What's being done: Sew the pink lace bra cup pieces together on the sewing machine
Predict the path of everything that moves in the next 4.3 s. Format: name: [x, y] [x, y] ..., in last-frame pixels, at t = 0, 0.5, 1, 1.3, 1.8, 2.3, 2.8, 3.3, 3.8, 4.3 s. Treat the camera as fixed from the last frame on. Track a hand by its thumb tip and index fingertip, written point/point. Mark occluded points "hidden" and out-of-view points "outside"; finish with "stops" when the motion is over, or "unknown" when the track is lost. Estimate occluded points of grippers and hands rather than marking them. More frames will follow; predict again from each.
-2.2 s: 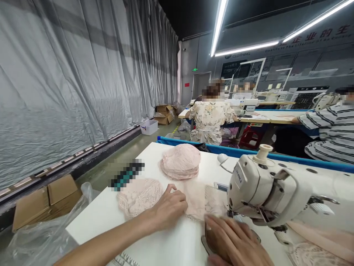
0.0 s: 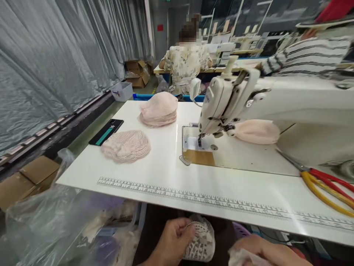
pink lace bra cup piece with sheer lining: [200, 240] [198, 252] [196, 249] [200, 255] [200, 261] outside outside outside outside outside
left hand: [198, 224]/[200, 233] [197, 237]/[208, 247] [208, 248]/[211, 252] [202, 245]/[208, 257] [202, 257]/outside [197, 251]/outside outside outside outside outside

